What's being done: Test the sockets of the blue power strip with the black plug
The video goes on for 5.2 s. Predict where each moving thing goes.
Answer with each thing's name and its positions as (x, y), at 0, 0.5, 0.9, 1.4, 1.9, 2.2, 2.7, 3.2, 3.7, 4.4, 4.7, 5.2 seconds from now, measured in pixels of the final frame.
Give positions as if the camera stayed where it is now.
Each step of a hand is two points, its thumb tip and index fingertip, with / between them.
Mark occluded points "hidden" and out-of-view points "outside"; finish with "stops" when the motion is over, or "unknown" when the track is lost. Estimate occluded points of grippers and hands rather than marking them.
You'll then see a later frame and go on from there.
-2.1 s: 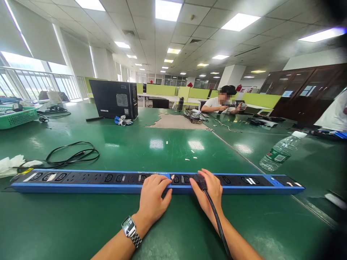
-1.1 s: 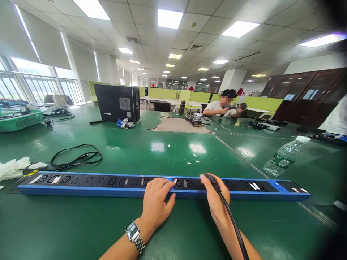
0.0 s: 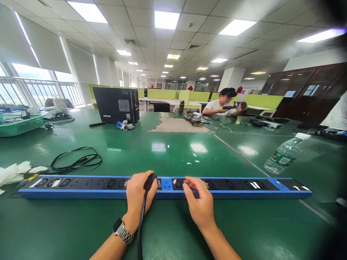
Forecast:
black power plug with cord: (150, 181) (163, 183) (168, 185) (169, 185) (169, 189) (169, 187) (168, 186) (160, 178) (126, 180) stops
left hand: (154, 179)/(154, 174) (167, 183)/(165, 176) (169, 185)/(170, 178) (169, 190)/(171, 177) (168, 187)/(173, 184) (167, 189)/(172, 182) (164, 187)/(171, 178) (160, 179)/(161, 171) (130, 181)/(129, 174) stops
right hand: (186, 184)/(185, 180) (185, 185)/(183, 181) (184, 185)/(182, 182) (184, 185)/(182, 184) (183, 187)/(180, 186) (183, 187)/(181, 186) (182, 187)/(179, 188) (180, 187)/(179, 189) stops

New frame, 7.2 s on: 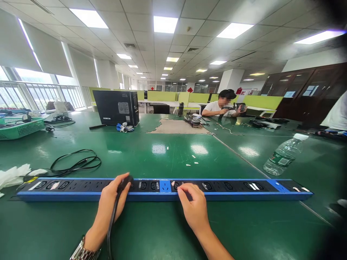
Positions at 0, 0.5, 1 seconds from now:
black power plug with cord: (125, 183) (129, 189) (128, 189)
left hand: (129, 183)/(129, 175) (132, 187)/(134, 180) (133, 189)/(133, 180)

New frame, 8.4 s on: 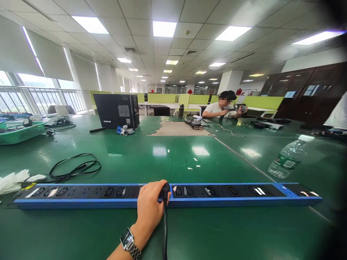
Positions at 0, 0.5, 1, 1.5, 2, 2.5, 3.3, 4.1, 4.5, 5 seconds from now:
black power plug with cord: (165, 191) (165, 189) (159, 186) (152, 184) (162, 189) (168, 190) (212, 181) (204, 192) (200, 188) (158, 185)

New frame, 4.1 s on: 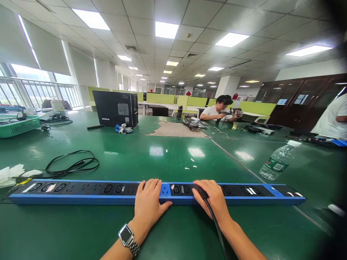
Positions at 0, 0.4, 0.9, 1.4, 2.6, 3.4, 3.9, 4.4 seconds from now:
black power plug with cord: (201, 191) (197, 187) (157, 183) (164, 188) (126, 186) (160, 187) (167, 190) (166, 188)
left hand: (168, 200)/(164, 183) (169, 199)/(165, 178) (156, 186)/(159, 177) (161, 190)/(168, 181) (131, 189)/(132, 179) (164, 187)/(164, 180) (163, 191)/(169, 183) (157, 195)/(161, 180)
right hand: (193, 189)/(193, 184) (191, 186)/(193, 177) (184, 191)/(186, 184) (190, 187)/(188, 184) (189, 185)/(188, 197) (188, 185)/(188, 196) (181, 190)/(181, 192) (162, 190)/(164, 183)

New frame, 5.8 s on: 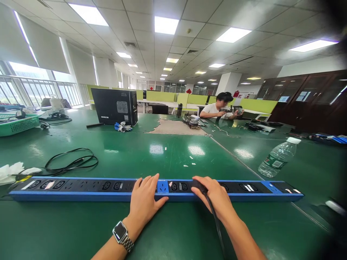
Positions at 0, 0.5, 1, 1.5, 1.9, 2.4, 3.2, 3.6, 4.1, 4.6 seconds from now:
black power plug with cord: (200, 187) (197, 183) (154, 185) (122, 182) (124, 185) (123, 180) (160, 186) (164, 186) (177, 195) (203, 185)
left hand: (165, 195)/(160, 175) (167, 195)/(163, 174) (151, 183)/(153, 174) (130, 183)/(129, 176) (133, 185)/(132, 178) (130, 183)/(129, 175) (163, 187)/(165, 179) (164, 189)/(167, 177) (170, 196)/(176, 184) (167, 191)/(168, 181)
right hand: (193, 187)/(192, 180) (190, 183)/(195, 174) (168, 201)/(168, 187) (177, 191)/(175, 188) (175, 192)/(174, 190) (175, 192)/(174, 190) (176, 190)/(174, 190) (176, 191)/(174, 187) (170, 194)/(172, 183) (197, 179)/(196, 180)

